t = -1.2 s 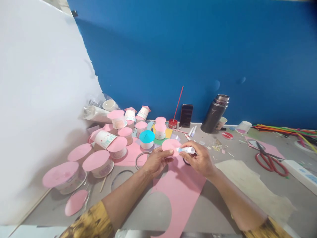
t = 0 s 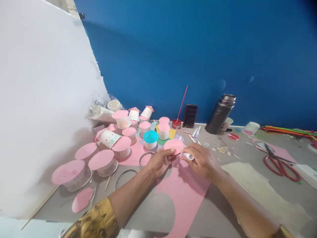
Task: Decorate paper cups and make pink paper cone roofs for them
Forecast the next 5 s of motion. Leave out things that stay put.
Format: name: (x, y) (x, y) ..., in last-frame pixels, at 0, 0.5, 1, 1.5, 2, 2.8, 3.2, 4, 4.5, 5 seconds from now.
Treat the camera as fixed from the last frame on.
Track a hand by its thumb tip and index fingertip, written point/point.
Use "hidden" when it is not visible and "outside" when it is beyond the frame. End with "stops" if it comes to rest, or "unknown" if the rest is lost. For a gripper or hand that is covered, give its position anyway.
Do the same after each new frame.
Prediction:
pink paper circle: (174, 146) (175, 148) (175, 147) (177, 147) (178, 147) (177, 147) (176, 150) (179, 150) stops
white glue tube: (188, 156) (193, 144) (194, 151) (191, 156) (191, 156) (192, 156) (190, 159) (195, 156) stops
left hand: (177, 151)/(173, 151) (177, 150)/(173, 150) (177, 149)/(172, 147) (178, 150)/(178, 153) (179, 151)/(178, 154) (182, 153)/(180, 156) (180, 151)/(179, 150) (175, 146)/(177, 150) (182, 154)/(182, 153) (180, 152)/(176, 154)
right hand: (183, 156)/(182, 153) (189, 141)/(189, 141) (189, 146)/(189, 148) (181, 150)/(189, 154) (181, 151)/(187, 156) (182, 150)/(189, 156) (180, 152)/(187, 160) (185, 150)/(191, 155) (183, 149)/(189, 156) (186, 146)/(191, 152)

